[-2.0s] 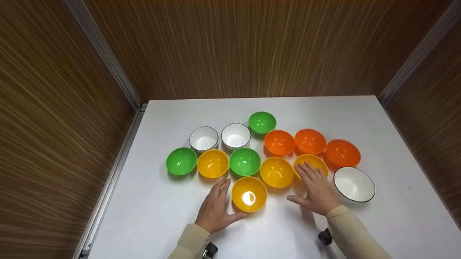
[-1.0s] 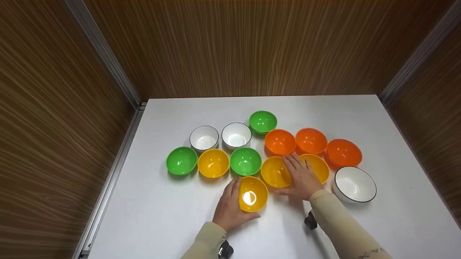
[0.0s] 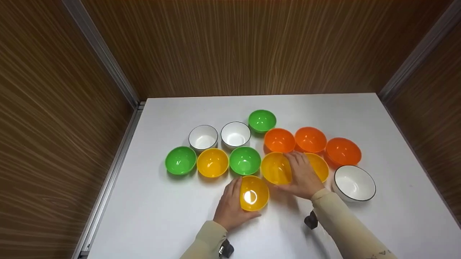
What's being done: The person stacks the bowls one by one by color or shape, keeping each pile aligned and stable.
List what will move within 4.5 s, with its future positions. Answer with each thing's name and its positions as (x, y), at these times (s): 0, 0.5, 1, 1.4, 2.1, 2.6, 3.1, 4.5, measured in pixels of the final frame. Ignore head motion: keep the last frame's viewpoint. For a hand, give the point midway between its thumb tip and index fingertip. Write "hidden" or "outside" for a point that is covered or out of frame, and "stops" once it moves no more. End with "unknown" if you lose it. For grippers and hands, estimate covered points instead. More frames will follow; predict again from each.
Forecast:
yellow plastic bowl: (277, 168) (268, 175) (262, 185) (261, 190) stops
right hand: (282, 168) (273, 175) (269, 185) (267, 190) (265, 190) (265, 190) (265, 190) (311, 164)

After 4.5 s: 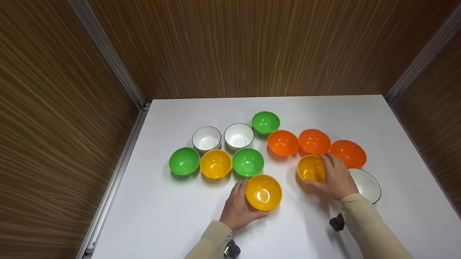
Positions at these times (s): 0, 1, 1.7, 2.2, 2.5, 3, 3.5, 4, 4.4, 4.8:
yellow plastic bowl: (264, 193) (263, 193) (264, 193) (264, 193) (264, 193) (260, 196) (258, 201) hidden hidden hidden
yellow plastic bowl: (313, 170) (312, 170) (308, 168) (298, 165) (291, 166) (275, 175) (266, 185) (263, 189) stops
right hand: (315, 166) (311, 168) (309, 166) (298, 165) (290, 168) (275, 177) (267, 187) (263, 190) stops

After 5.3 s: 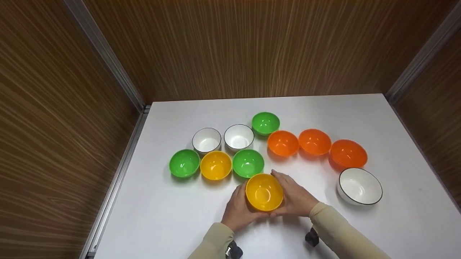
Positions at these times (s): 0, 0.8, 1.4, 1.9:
left hand: (263, 193) (253, 194) (229, 171) (220, 164)
right hand: (274, 191) (275, 192) (279, 183) (278, 179)

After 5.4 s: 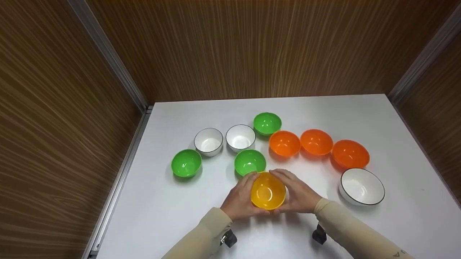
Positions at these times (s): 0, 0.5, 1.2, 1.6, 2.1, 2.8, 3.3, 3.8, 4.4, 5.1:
yellow plastic bowl: (268, 191) (268, 191) (264, 192) (248, 193) (229, 183) (220, 167) (218, 163) stops
left hand: (269, 190) (267, 190) (261, 195) (248, 196) (229, 186) (220, 172) (220, 170) (219, 171) (243, 180) (254, 176)
right hand: (275, 190) (277, 189) (277, 195) (262, 195) (252, 189) (269, 186) (275, 181) (275, 180) (272, 167) (272, 159)

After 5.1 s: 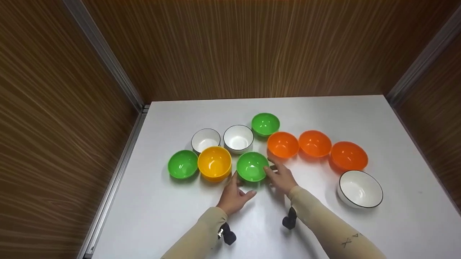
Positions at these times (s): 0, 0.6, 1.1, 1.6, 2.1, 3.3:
green plastic bowl: (253, 167) (259, 176) (261, 180) (263, 181) stops
left hand: (252, 178) (257, 179) (260, 180) (261, 181) stops
right hand: (270, 160) (277, 168) (280, 174) (284, 179) (284, 179) (287, 130)

